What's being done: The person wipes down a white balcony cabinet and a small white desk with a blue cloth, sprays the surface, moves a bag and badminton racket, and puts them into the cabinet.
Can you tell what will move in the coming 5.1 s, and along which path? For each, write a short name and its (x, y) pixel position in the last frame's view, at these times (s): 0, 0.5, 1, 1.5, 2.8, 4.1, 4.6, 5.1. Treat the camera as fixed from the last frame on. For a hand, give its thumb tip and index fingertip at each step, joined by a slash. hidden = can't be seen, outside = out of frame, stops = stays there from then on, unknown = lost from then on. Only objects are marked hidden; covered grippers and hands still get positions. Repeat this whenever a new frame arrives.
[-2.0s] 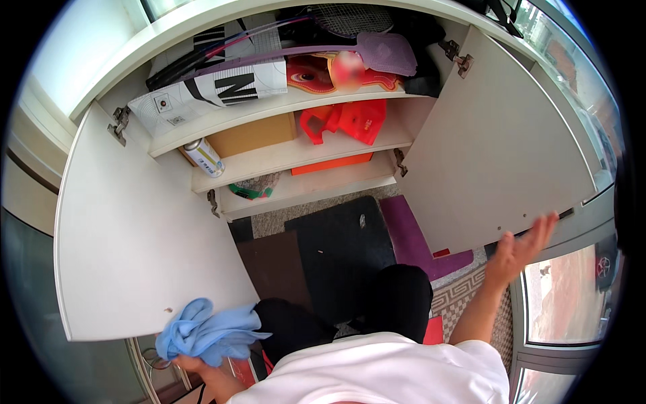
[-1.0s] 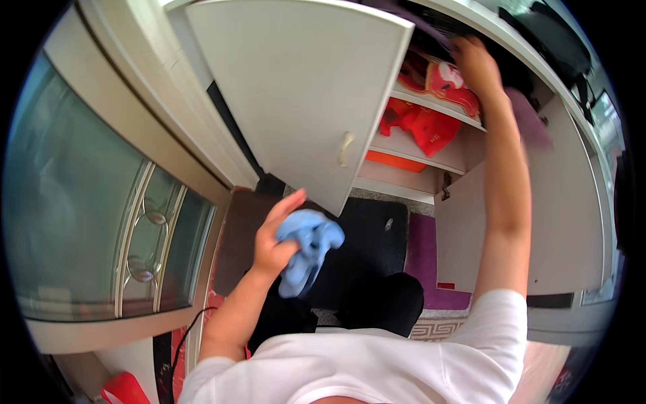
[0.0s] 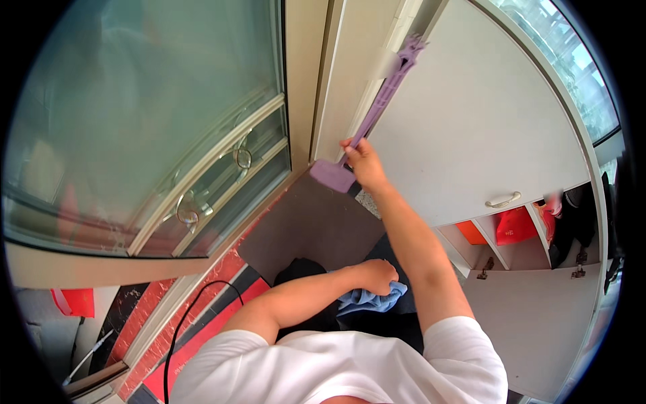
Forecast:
blue cloth: (371, 299) (348, 293) (377, 299) (384, 303) hidden (567, 342) (536, 401) hidden
purple fly swatter: (371, 119) (332, 126) (381, 130) (381, 130) (381, 130) hidden hidden hidden
white cabinet door: (530, 323) (530, 323) (530, 323) (543, 321) (444, 241) stops
left hand: (383, 289)/(387, 287) (372, 292)/(383, 287) (386, 296)/(393, 297) (390, 299)/(399, 302) (595, 239)/(596, 231) (573, 302)/(581, 294) (574, 296)/(582, 295) (574, 295)/(581, 293)

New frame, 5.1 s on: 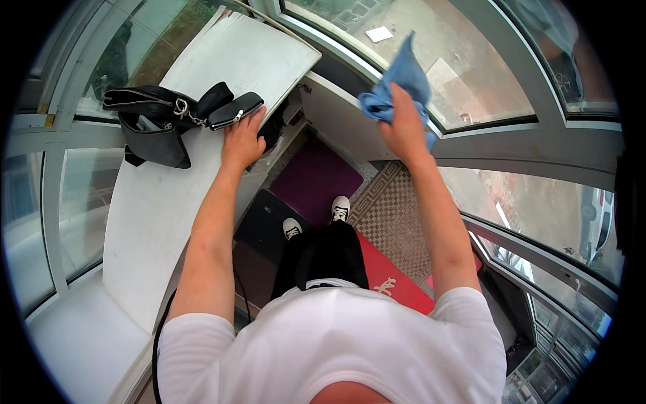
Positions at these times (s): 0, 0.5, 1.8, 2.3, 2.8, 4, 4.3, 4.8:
blue cloth: (400, 89) (376, 136) (330, 66) (329, 66) (329, 67) (323, 65) (340, 56) (293, 29)
white cabinet: (187, 182) (187, 182) (228, 130) (227, 126) (218, 123) (221, 110) (232, 112) (240, 108)
left hand: (259, 138)/(262, 109) (268, 145)/(272, 118) (253, 21)/(248, 24) (252, 23)/(246, 22) (244, 26)/(244, 24) (287, 36)/(273, 43) (283, 42)/(272, 48) (280, 45)/(271, 48)
right hand: (384, 116)/(393, 84) (382, 147)/(377, 128) (328, 75)/(332, 67) (327, 74)/(332, 66) (327, 74)/(332, 67) (321, 71)/(326, 65) (344, 39)/(344, 37) (278, 29)/(276, 25)

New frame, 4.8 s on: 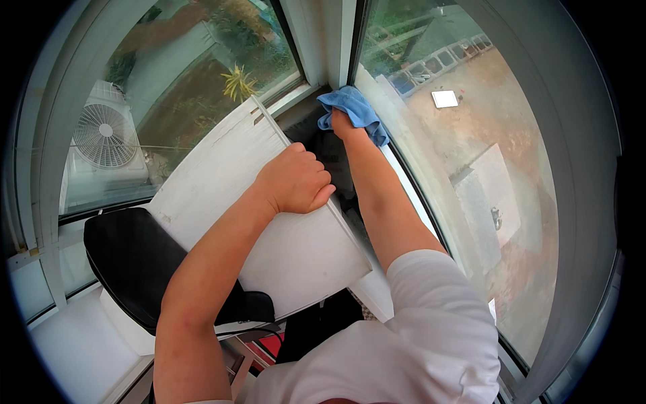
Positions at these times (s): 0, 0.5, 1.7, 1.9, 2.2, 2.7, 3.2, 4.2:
blue cloth: (353, 109) (399, 176) (431, 287) (414, 321) (429, 344) (426, 341) (431, 315) (373, 319)
white cabinet door: (376, 293) (376, 293) (376, 293) (376, 293) (384, 295) (377, 289) (374, 310) (356, 299)
left hand: (325, 187)/(311, 188) (320, 175)/(307, 175) (335, 187)/(323, 186) (342, 187)/(330, 182) (345, 181)/(343, 160) (297, 272)/(298, 254) (304, 259)/(304, 239) (334, 249)/(323, 221)
right hand: (335, 104)/(333, 94) (387, 171)/(388, 166) (433, 298)/(439, 295) (417, 337)/(420, 331) (422, 353)/(435, 344) (433, 352)/(443, 342) (445, 318)/(456, 308) (365, 333)/(364, 320)

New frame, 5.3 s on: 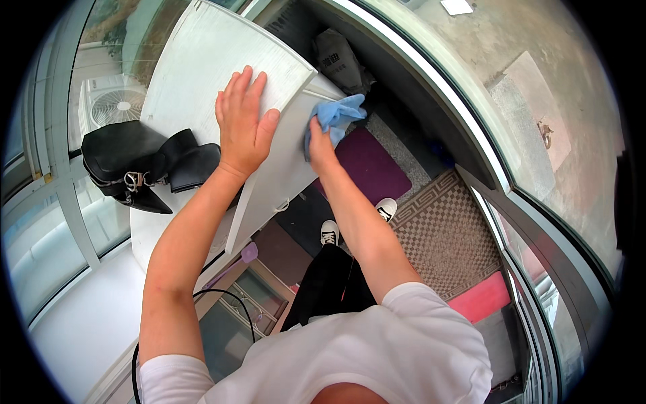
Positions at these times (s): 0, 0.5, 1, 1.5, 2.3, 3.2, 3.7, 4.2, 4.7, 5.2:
blue cloth: (336, 117) (309, 173) (333, 88) (347, 112) (257, 28) (342, 96) (351, 108) (351, 107) (297, 138) (299, 157)
white cabinet door: (278, 172) (299, 137) (288, 122) stops
left hand: (274, 114)/(261, 77) (285, 102)/(268, 68) (286, 115)/(265, 74) (284, 125)/(262, 78) (291, 142)/(268, 95) (281, 124)/(259, 79) (294, 97)/(267, 61) (289, 196)/(283, 188) (255, 229)/(251, 220) (231, 237)/(222, 235)
right hand: (308, 123)/(313, 116) (314, 168)/(313, 163) (314, 94)/(313, 85) (357, 94)/(352, 99) (250, 30)/(251, 38) (308, 115)/(309, 99) (345, 105)/(345, 99) (354, 97)/(349, 95) (269, 132)/(264, 120) (298, 157)/(300, 144)

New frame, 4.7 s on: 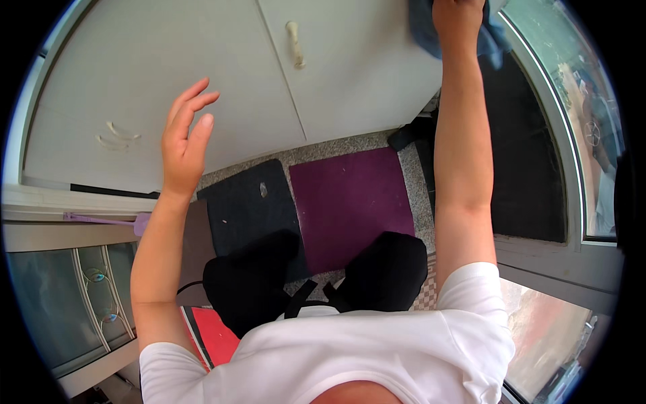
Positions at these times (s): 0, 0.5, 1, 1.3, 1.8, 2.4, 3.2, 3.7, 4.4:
blue cloth: (429, 25) (312, 124) (392, 127) (326, 145) (316, 89) (587, 204) (530, 79) (561, 183) hidden
left hand: (208, 119)/(215, 98) (149, 106)/(144, 79) (120, 16)/(104, 6) (136, 7)/outside (141, 30)/(122, 4) unknown
right hand: outside (311, 122)/(329, 107) (411, 113)/(406, 115) (348, 126)/(333, 130) (350, 67)/(327, 66) (599, 195)/(596, 189) (550, 86)/(538, 84) (567, 159)/(564, 169) unknown

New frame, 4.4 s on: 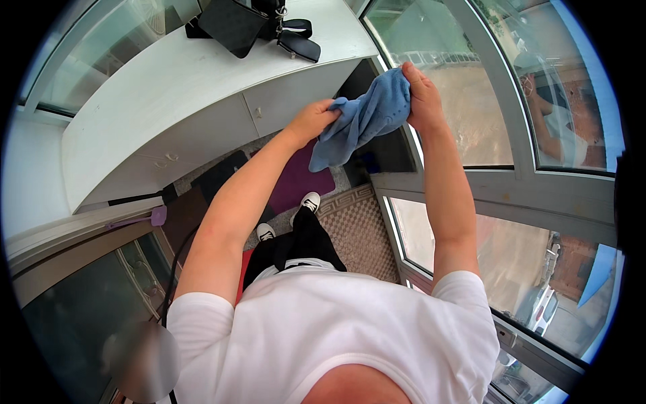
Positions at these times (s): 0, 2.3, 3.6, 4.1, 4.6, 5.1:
blue cloth: (365, 116) outside (158, 400) (115, 375) (100, 373) (89, 369)
left hand: (335, 109)/(341, 103) outside outside outside outside outside
right hand: (412, 65)/(396, 74) (153, 386)/(153, 390) (150, 401)/(154, 400) (114, 378)/(117, 376) (104, 380)/(106, 378) (93, 376)/(95, 374)

